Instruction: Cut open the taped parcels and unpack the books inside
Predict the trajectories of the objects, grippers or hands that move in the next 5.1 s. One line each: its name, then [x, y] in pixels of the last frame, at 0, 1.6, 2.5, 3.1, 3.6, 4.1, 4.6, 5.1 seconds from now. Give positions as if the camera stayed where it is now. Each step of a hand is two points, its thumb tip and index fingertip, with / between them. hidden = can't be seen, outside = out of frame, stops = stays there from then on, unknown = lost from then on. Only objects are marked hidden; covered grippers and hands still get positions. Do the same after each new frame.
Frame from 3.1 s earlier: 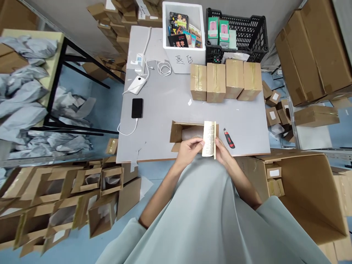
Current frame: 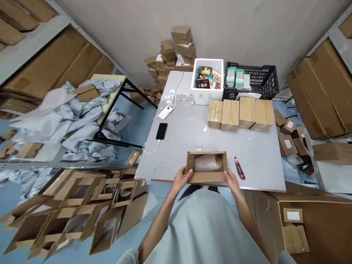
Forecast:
open cardboard box with wrapping inside: [207, 166] [104, 243] outside outside outside outside outside hidden
left hand: [193, 168]/[190, 167] outside outside outside outside outside outside outside
right hand: [224, 170]/[221, 168] [53, 263]/[77, 248] outside outside outside outside outside outside

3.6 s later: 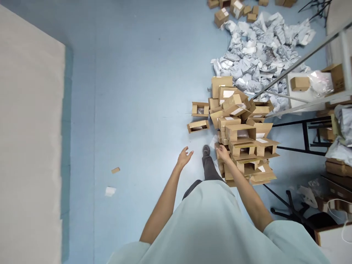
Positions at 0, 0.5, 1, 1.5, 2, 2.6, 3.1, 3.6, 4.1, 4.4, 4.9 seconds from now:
left hand: [194, 149]/[189, 146] [212, 196]/[210, 186] outside outside outside outside outside outside outside outside outside
right hand: [216, 148]/[217, 146] [246, 205]/[245, 193] outside outside outside outside outside outside outside outside outside

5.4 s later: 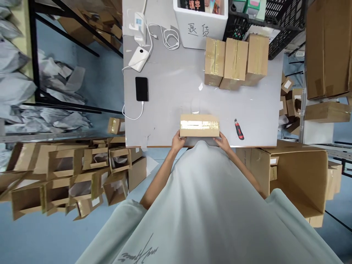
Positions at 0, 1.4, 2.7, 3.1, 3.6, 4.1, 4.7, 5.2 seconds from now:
taped parcel with white label: [200, 126] [205, 118] [202, 124] [202, 119] [202, 119] [202, 119] [201, 123] [200, 123]
left hand: [186, 137]/[184, 130] [187, 132]/[189, 128] [186, 137]/[186, 128] [188, 135]/[188, 128] [184, 130]/[185, 123] [186, 134]/[187, 127] [182, 125]/[182, 121] [182, 126]/[182, 123]
right hand: [212, 137]/[215, 130] [221, 133]/[220, 128] [218, 135]/[216, 128] [215, 132]/[215, 128] [219, 130]/[218, 123] [217, 133]/[215, 128] [220, 124]/[220, 121] [227, 125]/[226, 123]

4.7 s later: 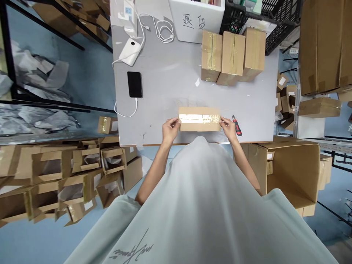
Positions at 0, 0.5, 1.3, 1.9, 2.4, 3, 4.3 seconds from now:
taped cardboard parcel: [211, 55] [211, 55] [211, 55] [211, 55] [211, 55] [213, 48] [233, 54]
taped cardboard parcel: [232, 57] [232, 57] [232, 57] [232, 57] [232, 57] [237, 49] [257, 55]
taped cardboard parcel: [254, 54] [254, 54] [254, 54] [254, 54] [254, 54] [261, 45] [281, 52]
left hand: [180, 121]/[180, 118] [179, 123]/[179, 119] [178, 123]/[177, 119] [179, 122]/[178, 118] [187, 98]/[185, 94] [210, 68]/[202, 65] [225, 75]/[218, 70]
right hand: [219, 120]/[218, 117] [225, 121]/[224, 119] [235, 128]/[236, 124] [233, 128]/[236, 125] [233, 116]/[242, 112] [233, 73]/[252, 68] [254, 86]/[257, 87]

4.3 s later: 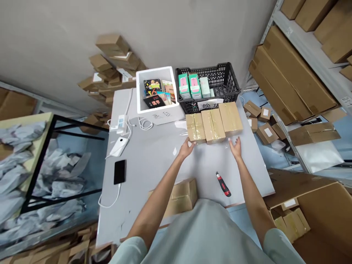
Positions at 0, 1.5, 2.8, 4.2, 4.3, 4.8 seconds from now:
taped parcel with white label: [176, 197] [168, 202] [164, 211] [172, 206] stops
taped cardboard parcel: [213, 125] [204, 129] stops
taped cardboard parcel: [231, 118] [218, 123] stops
red and black utility knife: [223, 185] [193, 200] [163, 213] [183, 207] [197, 202] [178, 213]
left hand: [196, 142]/[191, 138] [149, 201]/[158, 194] [156, 219]/[161, 200] [159, 215]/[163, 197] stops
right hand: [229, 139]/[235, 136] [194, 197]/[198, 196] [165, 214]/[173, 211] [186, 208]/[193, 202] [200, 203]/[208, 200] [180, 215]/[188, 208]

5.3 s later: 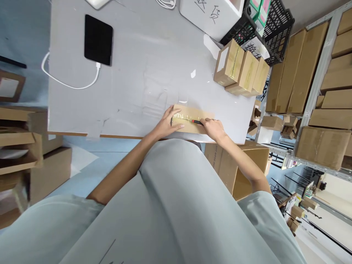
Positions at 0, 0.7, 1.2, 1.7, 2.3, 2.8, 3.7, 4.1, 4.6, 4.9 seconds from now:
taped parcel with white label: [192, 120] [194, 122] [183, 121] [173, 121] [196, 122] stops
red and black utility knife: [199, 122] [220, 128] [217, 132] [206, 121] [218, 120] [216, 125] [186, 123] [186, 128] [184, 136] [195, 142]
left hand: [185, 126]/[180, 110] [187, 127]/[183, 114] [168, 122]/[165, 108] [149, 117]/[147, 107] [180, 121]/[179, 112] [183, 110]/[186, 106] stops
right hand: [198, 125]/[201, 123] [222, 130]/[224, 130] [214, 133]/[212, 131] [203, 122]/[200, 125] [213, 121]/[214, 117] [212, 128]/[213, 121] [187, 132]/[191, 122] [187, 137]/[190, 127] [186, 146]/[189, 135] [195, 147]/[198, 136]

